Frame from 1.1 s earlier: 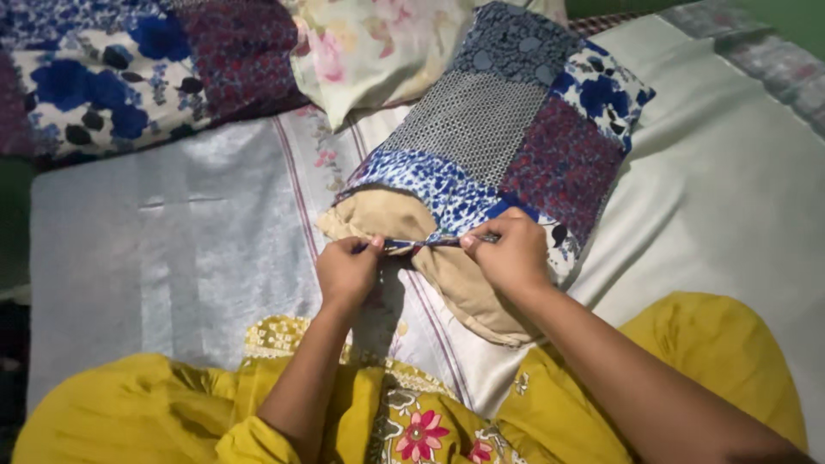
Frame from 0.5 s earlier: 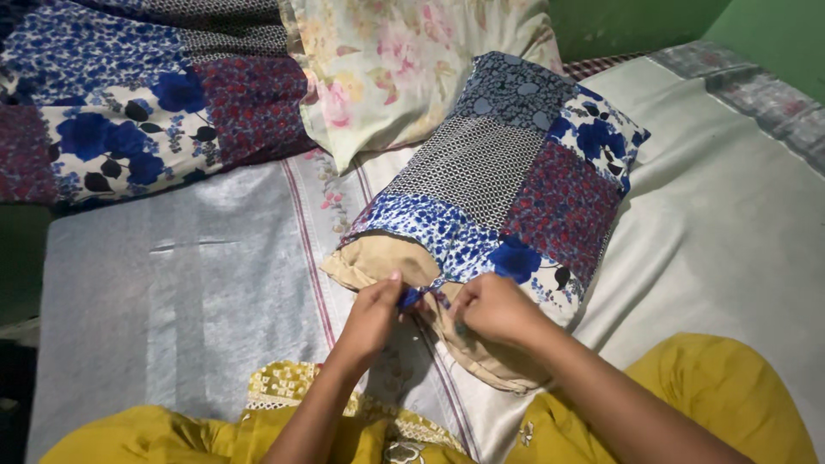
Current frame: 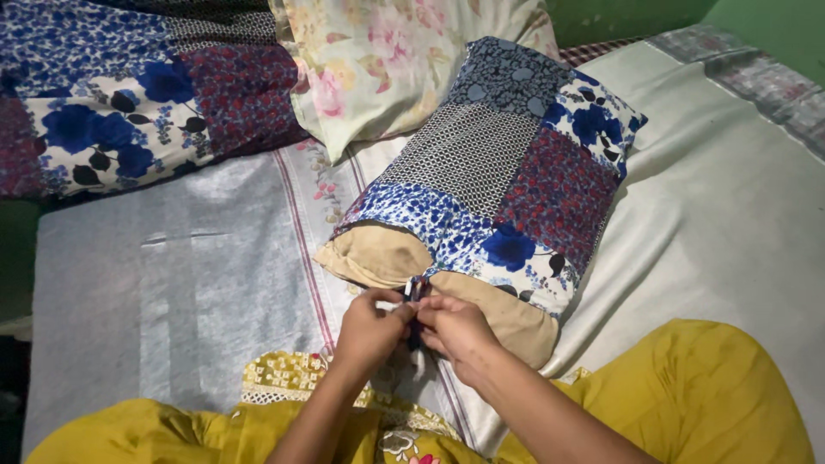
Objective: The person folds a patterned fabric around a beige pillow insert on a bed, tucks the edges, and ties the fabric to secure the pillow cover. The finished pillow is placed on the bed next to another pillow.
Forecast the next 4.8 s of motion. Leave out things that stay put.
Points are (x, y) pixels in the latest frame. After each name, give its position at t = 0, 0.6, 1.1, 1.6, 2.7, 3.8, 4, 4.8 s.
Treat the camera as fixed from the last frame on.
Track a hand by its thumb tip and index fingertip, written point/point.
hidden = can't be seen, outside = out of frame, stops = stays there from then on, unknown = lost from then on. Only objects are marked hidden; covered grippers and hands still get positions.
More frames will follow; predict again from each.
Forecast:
patchwork-covered pillow with beige insert: (490, 201) (492, 200) (491, 199) (488, 200) (492, 199) (480, 201) (480, 201) (470, 188)
left hand: (413, 305)/(401, 307) (422, 312)/(408, 311) (408, 299)/(410, 283) (409, 291)/(413, 283) (420, 281)/(427, 282) (429, 159)/(378, 132) (449, 153)/(382, 144) (508, 227)/(430, 168)
right hand: (420, 311)/(418, 306) (427, 298)/(421, 294) (420, 304)/(416, 298) (425, 291)/(433, 296) (432, 279)/(438, 269) (489, 167)/(529, 138) (477, 155)/(522, 134) (522, 107)/(509, 120)

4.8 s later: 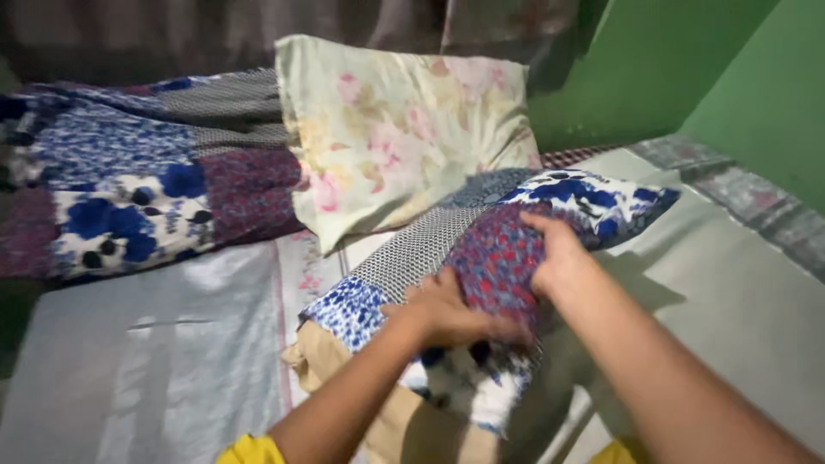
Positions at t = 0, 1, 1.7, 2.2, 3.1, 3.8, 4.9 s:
patchwork-covered pillow with beige insert: (470, 284) (149, 184) (198, 209) (209, 220) (183, 204) stops
left hand: (499, 333)/(428, 268) outside (69, 163)/(18, 148) (128, 143)/(103, 135) (241, 207)/(176, 186) (463, 249)/(459, 193) (337, 202)/(293, 140)
right hand: (516, 211)/(506, 220) (217, 59)/(215, 68) (282, 134)/(302, 106) (267, 116)/(282, 106) (426, 224)/(438, 205) (569, 229)/(568, 225) (493, 174)/(508, 127)

